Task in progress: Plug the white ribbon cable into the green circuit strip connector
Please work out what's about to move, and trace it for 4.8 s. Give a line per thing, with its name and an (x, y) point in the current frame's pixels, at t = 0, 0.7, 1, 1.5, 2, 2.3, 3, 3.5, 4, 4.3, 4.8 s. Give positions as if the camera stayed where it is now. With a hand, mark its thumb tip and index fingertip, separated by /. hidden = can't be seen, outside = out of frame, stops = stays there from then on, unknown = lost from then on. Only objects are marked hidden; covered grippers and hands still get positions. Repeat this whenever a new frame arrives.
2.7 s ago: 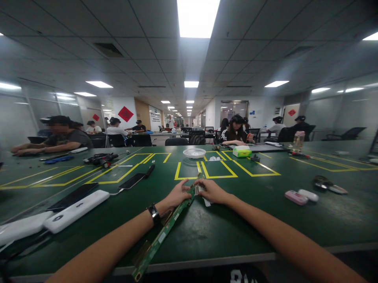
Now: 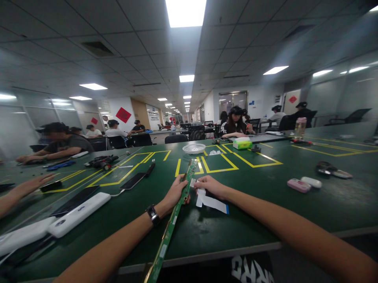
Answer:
long green circuit strip: (176, 211) (179, 213) (179, 213) (181, 208) (204, 186) (216, 169) (218, 167) (217, 167) (191, 186) (176, 216) (178, 213)
white ribbon cable: (208, 201) (211, 202) (211, 200) (208, 203) (226, 181) (238, 176) (235, 179) (235, 177) (235, 177) (235, 177) (239, 172)
left hand: (189, 179)/(189, 179) (191, 183)/(193, 180) (192, 184)/(194, 180) (191, 179)/(196, 184) (185, 175)/(185, 172) (186, 177)/(187, 174) (192, 185)/(195, 179) (192, 185)/(196, 179) (183, 179)/(186, 174) (184, 185)/(186, 181) (182, 189)/(185, 188)
right hand: (193, 185)/(197, 189) (193, 187)/(197, 193) (193, 188)/(198, 194) (194, 186)/(196, 187) (216, 168)/(217, 161) (236, 165)/(237, 165) (230, 169)/(233, 169) (228, 168)/(228, 165) (200, 186)/(197, 182) (187, 213)/(178, 204) (213, 172)/(214, 171)

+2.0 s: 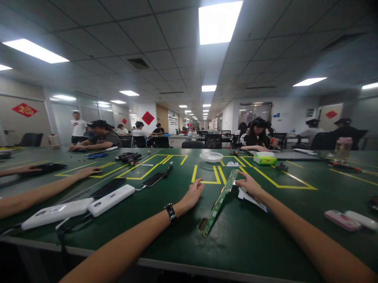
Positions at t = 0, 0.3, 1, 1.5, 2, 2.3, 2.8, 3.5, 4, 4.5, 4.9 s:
long green circuit strip: (221, 198) (234, 182) (236, 180) (235, 180) (208, 196) (192, 222) (193, 221) (196, 222) (198, 223) stops
white ribbon cable: (249, 197) (262, 195) (258, 197) (258, 195) (258, 195) (258, 195) (263, 190) (214, 202) stops
left hand: (204, 183)/(203, 179) (205, 185)/(206, 182) (210, 194)/(213, 189) (211, 194)/(215, 189) (202, 186)/(205, 182) (202, 193)/(203, 189) (199, 196)/(202, 196) (204, 200)/(205, 192) stops
right hand: (236, 181)/(237, 174) (258, 181)/(259, 181) (250, 185)/(253, 185) (249, 183)/(248, 181) (218, 198)/(214, 192) (204, 222)/(195, 211) (232, 185)/(233, 184) (215, 200)/(210, 199) (214, 201)/(206, 198) stops

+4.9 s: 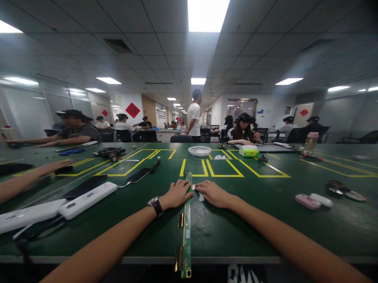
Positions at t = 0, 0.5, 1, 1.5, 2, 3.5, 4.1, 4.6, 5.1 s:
long green circuit strip: (188, 215) (185, 215) (185, 213) (187, 213) (210, 181) (189, 215) stops
white ribbon cable: (201, 197) (203, 196) (204, 197) (208, 203) (233, 184) (240, 189) (202, 196) (204, 200) (204, 202)
left hand: (194, 193)/(193, 186) (194, 194)/(195, 187) (194, 194)/(195, 187) (196, 194)/(197, 175) (193, 186)/(193, 174) (195, 196)/(194, 185) stops
right hand: (203, 193)/(193, 190) (203, 192)/(192, 191) (202, 192)/(191, 191) (202, 192)/(194, 192) (233, 178)/(229, 177) (231, 175)/(232, 180) (203, 194)/(197, 192) (205, 196)/(197, 194) (205, 197)/(196, 195)

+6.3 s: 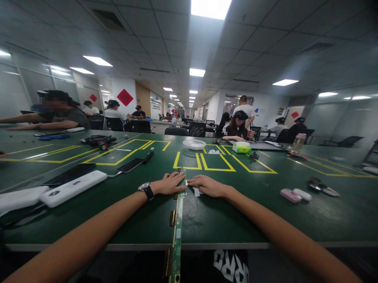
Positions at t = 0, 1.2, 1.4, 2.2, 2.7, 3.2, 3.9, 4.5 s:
long green circuit strip: (180, 209) (207, 171) (207, 171) (177, 197) (176, 206) (176, 208) (181, 208) hidden
white ribbon cable: (197, 192) (228, 176) (227, 176) (231, 180) (224, 181) (204, 190) (198, 195) (198, 195)
right hand: (198, 187)/(185, 186) (231, 172)/(227, 170) (230, 173)/(226, 170) (202, 185)/(192, 181) (214, 171)/(214, 174) (200, 184)/(197, 183) (193, 186)/(192, 185) (194, 186)/(192, 184)

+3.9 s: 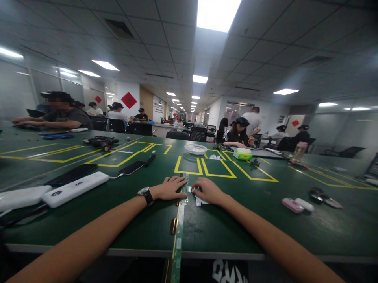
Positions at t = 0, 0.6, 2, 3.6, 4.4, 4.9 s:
long green circuit strip: (181, 214) hidden (191, 204) (211, 182) (188, 209) (187, 211)
white ribbon cable: (199, 201) (199, 201) (210, 194) (228, 184) (230, 184) (203, 194)
right hand: (194, 191)/(193, 190) (195, 191)/(193, 190) (206, 184)/(201, 185) (228, 178)/(224, 177) (230, 178)/(229, 179) (203, 188)/(199, 186)

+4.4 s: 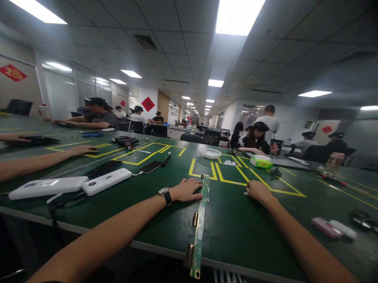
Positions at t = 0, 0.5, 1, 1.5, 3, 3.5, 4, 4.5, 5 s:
long green circuit strip: (202, 214) (200, 215) (201, 216) (201, 216) (201, 216) (201, 216) (202, 218) (213, 198) (232, 187)
white ribbon cable: (246, 193) (218, 201) (218, 201) (218, 201) (217, 202) (218, 202) (218, 202) (231, 196) (252, 193)
left hand: (204, 196)/(205, 187) (203, 196)/(207, 188) (203, 196)/(207, 188) (203, 196)/(206, 188) (203, 196)/(206, 189) (202, 196)/(206, 189) (203, 197)/(207, 181) (204, 197)/(208, 177) (204, 197)/(208, 182)
right hand: (247, 186)/(246, 188) (218, 194)/(213, 192) (216, 195)/(211, 193) (216, 195)/(210, 194) (216, 193)/(212, 193) (215, 194)/(211, 195) (217, 193)/(208, 190) (226, 188)/(218, 185) (253, 186)/(247, 184)

